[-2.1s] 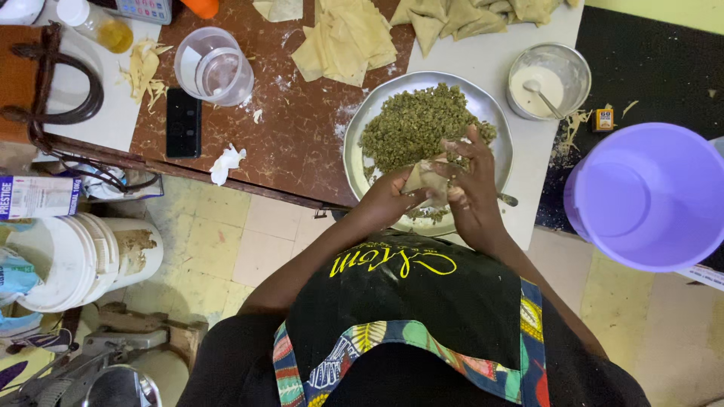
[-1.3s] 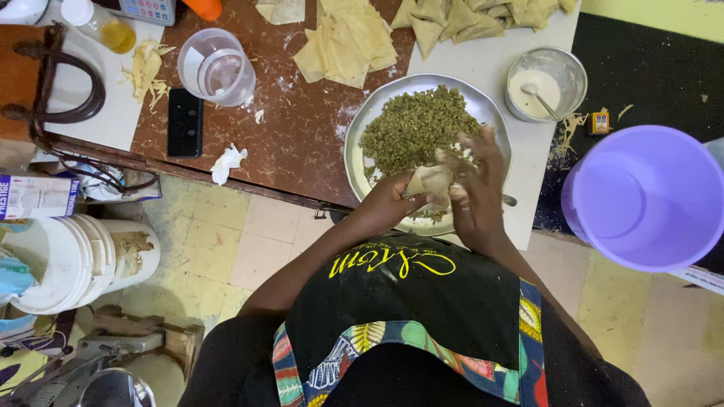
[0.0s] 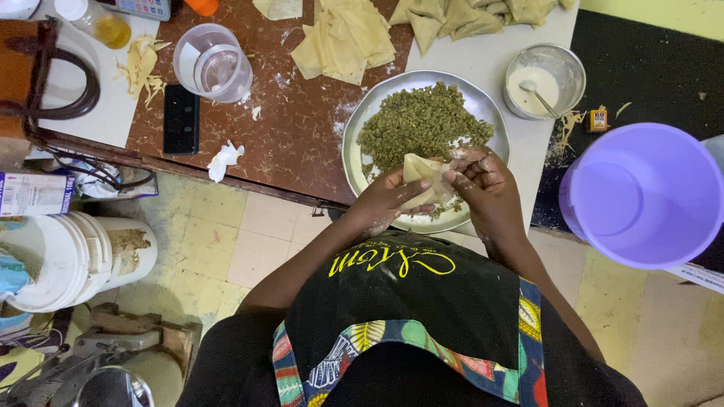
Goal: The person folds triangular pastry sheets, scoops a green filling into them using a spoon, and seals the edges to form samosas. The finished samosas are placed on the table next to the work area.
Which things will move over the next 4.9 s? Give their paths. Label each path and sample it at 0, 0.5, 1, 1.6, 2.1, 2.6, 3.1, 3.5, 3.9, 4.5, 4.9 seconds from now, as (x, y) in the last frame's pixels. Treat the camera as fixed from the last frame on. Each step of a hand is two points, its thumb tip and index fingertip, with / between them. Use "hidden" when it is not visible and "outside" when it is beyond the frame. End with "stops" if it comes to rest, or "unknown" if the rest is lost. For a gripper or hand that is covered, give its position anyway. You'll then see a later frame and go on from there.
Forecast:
folded triangular samosa: (424, 179) (416, 175) (418, 169) (429, 155) (427, 178) (434, 184) (444, 178) (442, 179) (420, 188) (430, 156) (426, 171)
left hand: (431, 182)/(433, 178) (414, 163)/(435, 155) (415, 167)/(430, 146) (423, 166)/(423, 145) (415, 166)/(423, 145) (420, 171)/(426, 155) (400, 150)/(432, 160) (414, 163)/(430, 168) (411, 156)/(420, 160) (406, 159)/(411, 152) (413, 159)/(415, 145)
right hand: (448, 175)/(458, 156) (430, 189)/(427, 179) (442, 181)/(440, 170) (445, 166)/(470, 140) (431, 188)/(452, 148) (439, 192)/(451, 155) (446, 188)/(460, 156) (450, 180)/(458, 147) (436, 194)/(437, 165) (429, 177)/(455, 159) (434, 170)/(446, 152)

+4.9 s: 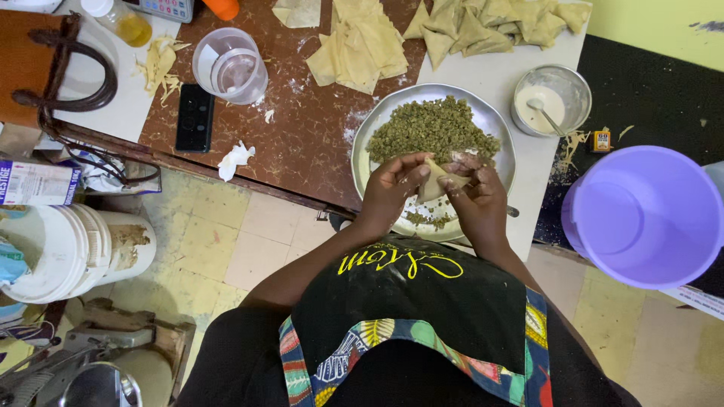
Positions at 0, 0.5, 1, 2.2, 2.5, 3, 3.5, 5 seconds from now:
folded triangular samosa: (437, 180) (438, 180) (439, 181) (471, 211) (474, 200) (440, 166) (416, 156) (505, 150)
left hand: (425, 167)/(427, 154) (423, 165)/(425, 154) (422, 170)/(428, 163) (455, 191)/(458, 182) (456, 180)/(462, 167) (428, 149)/(441, 135) (416, 151)/(430, 135) (459, 157)/(462, 155)
right hand: (444, 178)/(456, 162) (442, 180)/(453, 165) (432, 182)/(442, 164) (462, 208)/(482, 189) (460, 199)/(483, 181) (434, 171)/(459, 160) (418, 166)/(439, 155) (497, 160)/(511, 141)

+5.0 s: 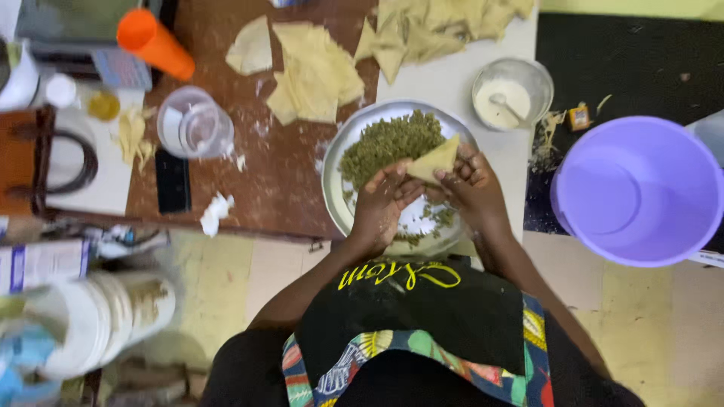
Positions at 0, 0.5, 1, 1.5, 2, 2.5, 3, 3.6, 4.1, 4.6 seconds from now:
folded triangular samosa: (436, 163) (408, 171) (406, 173) (407, 165) (387, 168) (392, 158) (460, 5) (489, 2) stops
pastry cone wrapper: hidden hidden hidden hidden hidden hidden hidden (303, 31) (318, 15) (373, 142)
left hand: (401, 168)/(409, 164) (360, 151)/(399, 157) (360, 166)/(371, 165) (344, 153)/(376, 156) (357, 167)/(375, 149) (355, 161)/(369, 146) (300, 154)/(317, 143) (333, 43)/(328, 32) (333, 30)/(332, 21) (367, 142)/(372, 130)
right hand: (437, 171)/(453, 148) (390, 176)/(405, 137) (387, 181)/(400, 143) (387, 178)/(402, 147) (396, 185)/(407, 163) (378, 167)/(395, 140) (428, 12)/outside (376, 133)/(384, 140) (407, 144)/(416, 142) (380, 130)/(393, 126)

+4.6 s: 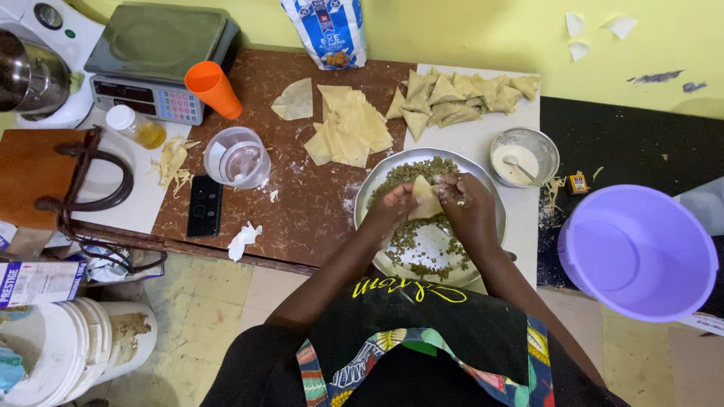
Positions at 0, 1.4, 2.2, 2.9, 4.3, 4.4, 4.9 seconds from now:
pastry cone wrapper: (424, 199) (424, 241) (394, 230) (409, 217) (422, 218) (419, 224) (422, 228)
metal filling spoon: hidden (482, 217) (458, 215) (436, 224) (460, 205) (457, 209) (457, 226)
left hand: (418, 199)/(420, 189) (425, 265)/(423, 239) (408, 254)/(402, 226) (425, 238)/(417, 212) (434, 253)/(437, 226) (441, 250)/(443, 223) (434, 248)/(432, 221)
right hand: (432, 189)/(443, 185) (472, 222)/(482, 215) (461, 230)/(460, 232) (455, 233)/(456, 236) (429, 217)/(434, 213) (425, 219)/(429, 213) (423, 229)/(429, 227)

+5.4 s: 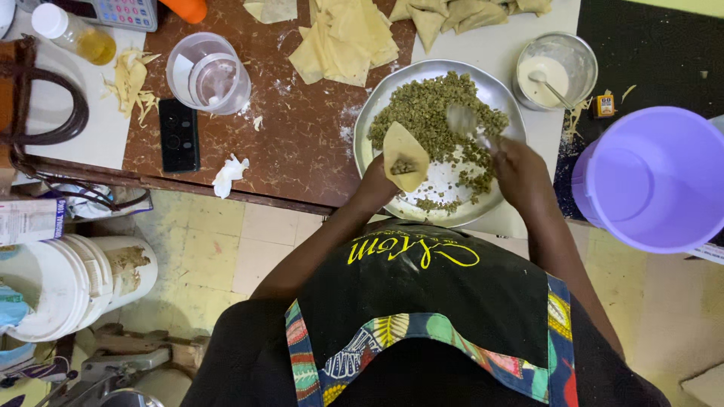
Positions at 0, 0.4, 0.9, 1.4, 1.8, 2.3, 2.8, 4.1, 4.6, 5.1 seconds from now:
pastry cone wrapper: (404, 158) (399, 157) (398, 155) (423, 148) (434, 151) (433, 144) (419, 139) (439, 154) (424, 148) (433, 147)
metal filling spoon: (477, 135) (462, 162) (470, 155) (487, 144) (488, 147) (479, 160) (493, 158) (478, 192) (494, 170) (466, 155)
left hand: (417, 185)/(412, 152) (410, 180)/(404, 149) (416, 174)/(407, 138) (440, 183)/(440, 157) (445, 183)/(441, 152) (448, 180)/(443, 153) (438, 181)/(430, 149) (452, 182)/(452, 153) (438, 180)/(438, 150) (443, 176)/(442, 143)
right hand: (494, 152)/(493, 162) (461, 172)/(468, 173) (471, 159)/(476, 165) (502, 152)/(498, 140) (500, 158)/(499, 150) (491, 171)/(495, 174) (501, 170)/(507, 176) (454, 206)/(468, 181) (500, 180)/(504, 174) (485, 162)/(482, 164)

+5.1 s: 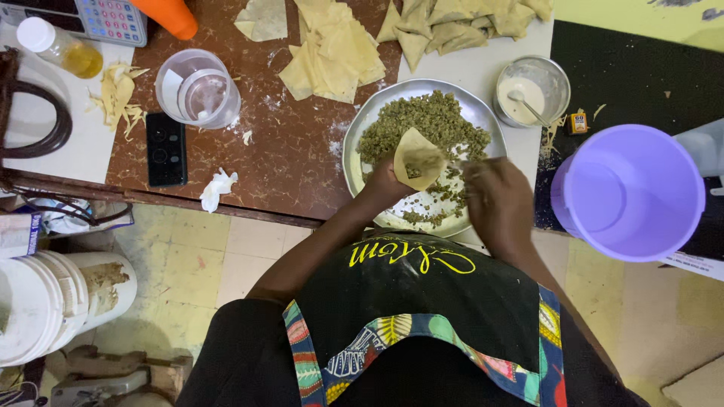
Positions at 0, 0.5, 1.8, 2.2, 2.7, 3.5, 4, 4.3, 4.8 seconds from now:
pastry cone wrapper: (419, 159) (417, 159) (430, 182) (395, 170) (394, 173) (401, 169) (410, 168) (415, 172) (419, 173)
metal filling spoon: (450, 167) (448, 172) (468, 140) (473, 201) (459, 171) (471, 163) (450, 171) (448, 179) (458, 169)
left hand: (429, 187)/(427, 156) (428, 189)/(425, 154) (436, 194)/(440, 169) (408, 190)/(408, 164) (401, 190)/(396, 164) (408, 187)/(405, 163) (421, 191)/(418, 160) (423, 198)/(425, 167) (429, 201)/(430, 171)
right hand: (468, 174)/(465, 176) (472, 187)/(469, 189) (476, 144)/(470, 139) (484, 203)/(483, 203) (462, 179)/(465, 173) (485, 175)/(488, 176) (465, 180)/(471, 185) (460, 189)/(462, 189) (467, 180)/(470, 180)

